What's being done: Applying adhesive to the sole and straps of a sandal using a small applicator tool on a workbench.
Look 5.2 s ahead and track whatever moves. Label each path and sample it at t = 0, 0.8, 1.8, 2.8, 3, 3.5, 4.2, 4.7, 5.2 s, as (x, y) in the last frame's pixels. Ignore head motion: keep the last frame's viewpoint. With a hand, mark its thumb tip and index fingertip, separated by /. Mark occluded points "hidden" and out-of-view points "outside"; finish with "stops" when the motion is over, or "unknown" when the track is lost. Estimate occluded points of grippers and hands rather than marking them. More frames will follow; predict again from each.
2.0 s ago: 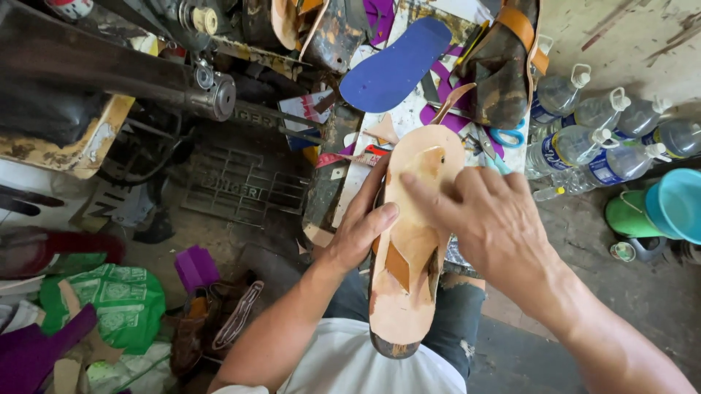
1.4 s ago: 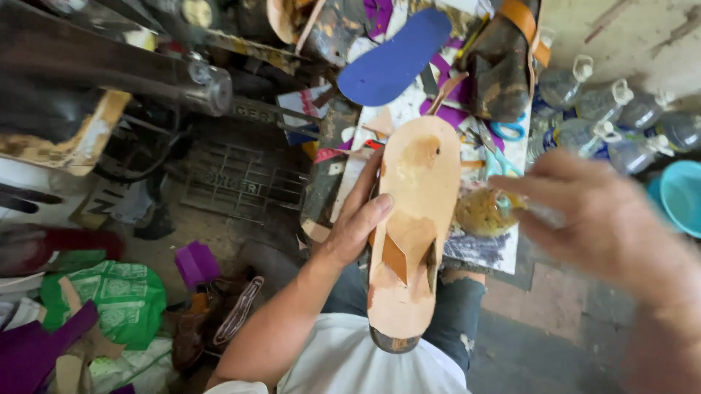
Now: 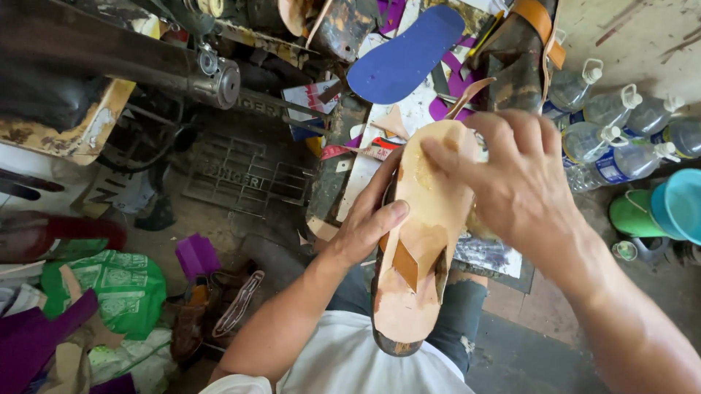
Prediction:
tan sandal with orange straps on a shoe last: (423, 232) (427, 235) (417, 222) (437, 206) stops
left hand: (401, 204)/(407, 147) (408, 208)/(407, 150) (385, 189)/(392, 143) (415, 171)/(409, 125) (417, 175)/(413, 126) (411, 171)/(411, 124) (422, 182)/(414, 126) (419, 177)/(416, 125) (421, 175)/(413, 123)
right hand: (485, 177)/(424, 145) (485, 179)/(455, 139) (539, 250)/(504, 208) (580, 275)/(556, 254) (638, 242)/(604, 195) (517, 205)/(479, 201) (482, 235)/(465, 213) (480, 250)/(469, 241) (470, 240)/(463, 219)

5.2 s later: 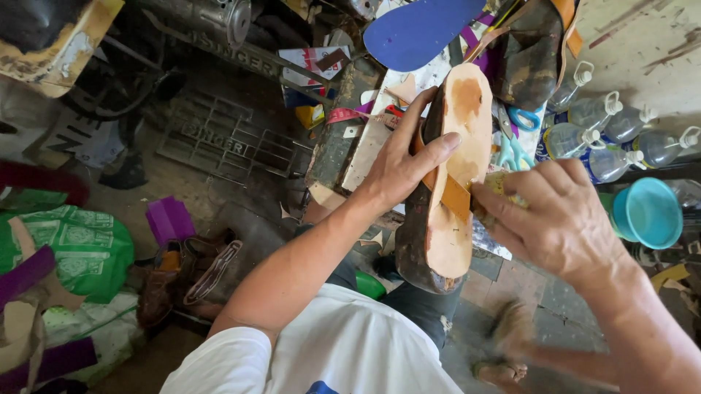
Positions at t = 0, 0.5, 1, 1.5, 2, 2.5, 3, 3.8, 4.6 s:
right hand: (483, 212)/(478, 190) (512, 232)/(476, 173) (483, 263)/(465, 187) (508, 242)/(485, 216) (519, 232)/(514, 195) (564, 270)/(552, 240) (521, 247)/(496, 222) (495, 201)/(482, 183) (491, 207)/(493, 209)

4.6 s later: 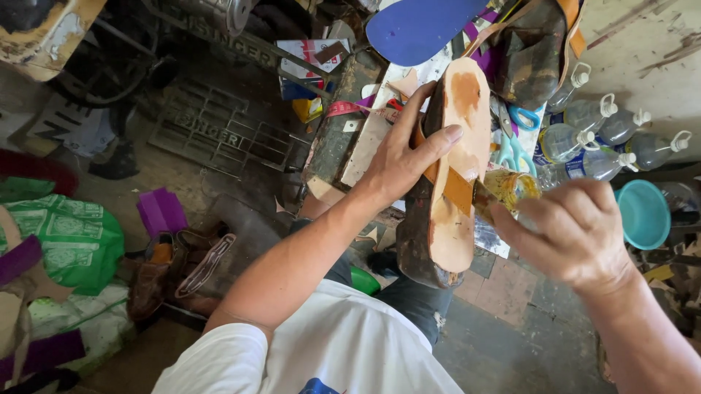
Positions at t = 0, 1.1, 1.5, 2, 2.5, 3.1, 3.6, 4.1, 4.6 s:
left hand: (454, 128)/(443, 82) (447, 132)/(434, 81) (445, 130)/(432, 80) (444, 133)/(429, 81) (447, 137)/(429, 83) (453, 141)/(430, 83) (449, 140)/(425, 83) stops
right hand: (492, 205)/(494, 207) (516, 224)/(520, 197) (558, 235)/(550, 205) (512, 307)/(508, 232) (464, 287)/(474, 214) (461, 292)/(467, 212) (458, 293)/(455, 220) (448, 301)/(465, 211) (442, 289)/(469, 198)

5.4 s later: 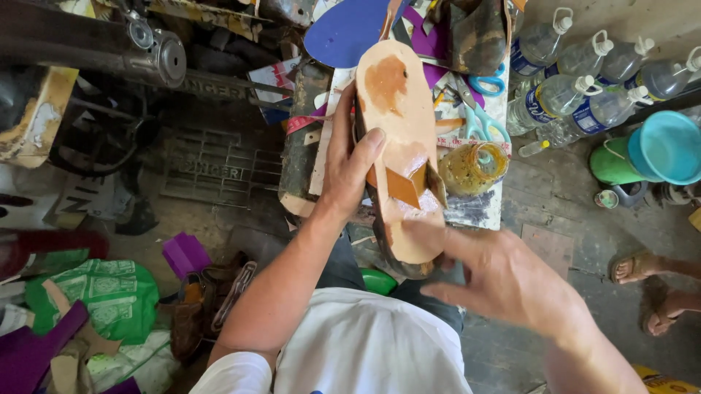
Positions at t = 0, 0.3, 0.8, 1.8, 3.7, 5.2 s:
tan sandal with orange straps on a shoe last: (403, 156) (395, 157) (390, 166) (387, 166) (337, 180) (365, 230)
left hand: (376, 133)/(357, 83) (361, 127)/(360, 82) (355, 117)/(364, 85) (364, 113)/(375, 85) (309, 185)/(338, 146) (331, 225)/(353, 183)
right hand: (429, 294)/(410, 227) (519, 212)/(507, 167) (507, 184)/(492, 160) (436, 156)/(382, 156) (507, 185)/(490, 165) (414, 266)/(401, 217)

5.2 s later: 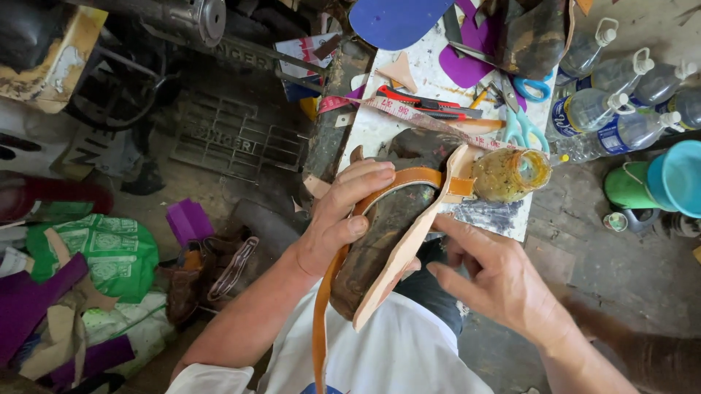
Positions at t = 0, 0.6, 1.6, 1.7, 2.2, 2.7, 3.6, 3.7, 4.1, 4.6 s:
tan sandal with orange straps on a shoe last: (396, 228) (405, 234) (396, 232) (397, 234) (401, 232) (400, 232) (392, 228) (388, 223) (375, 221) (379, 223)
left hand: (363, 218)/(388, 177) (366, 230)/(389, 185) (372, 234)/(389, 185) (374, 236)/(391, 185) (370, 239)/(391, 189) (363, 235)/(385, 187) (349, 237)/(371, 181) (385, 250)/(355, 187) (396, 253)/(327, 207) (344, 220)/(366, 176)
right hand: (436, 270)/(430, 217) (429, 298)/(429, 234) (539, 240)/(532, 209) (490, 270)/(478, 215) (433, 276)/(440, 226) (441, 233)/(437, 208) (452, 228)/(443, 222) (454, 234)/(451, 228) (527, 220)/(516, 175) (547, 228)/(540, 200)

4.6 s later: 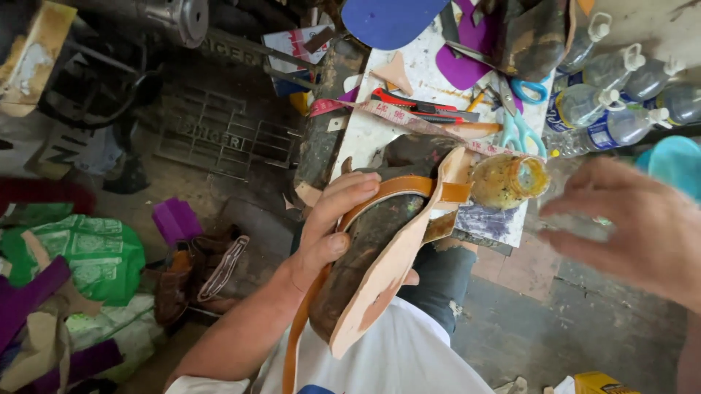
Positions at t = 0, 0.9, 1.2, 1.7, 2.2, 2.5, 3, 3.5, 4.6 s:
tan sandal with orange straps on a shoe last: (383, 241) (395, 239) (397, 242) (395, 242) (407, 250) (403, 246) (340, 178) (351, 130) (378, 114)
left hand: (346, 237)/(369, 190) (374, 247)/(373, 201) (354, 237)/(380, 188) (351, 237)/(379, 189) (364, 248)/(387, 200) (351, 239)/(376, 194) (304, 154)/(365, 149) (303, 141)/(294, 94) (332, 105)/(336, 61)
right hand: (552, 241)/(545, 211) (464, 271)/(472, 228) (441, 302)/(440, 254) (449, 268)/(450, 218) (443, 299)/(437, 237) (430, 311)/(441, 221) (544, 221)/(536, 173) (565, 203)/(549, 170) (420, 253)/(407, 169)

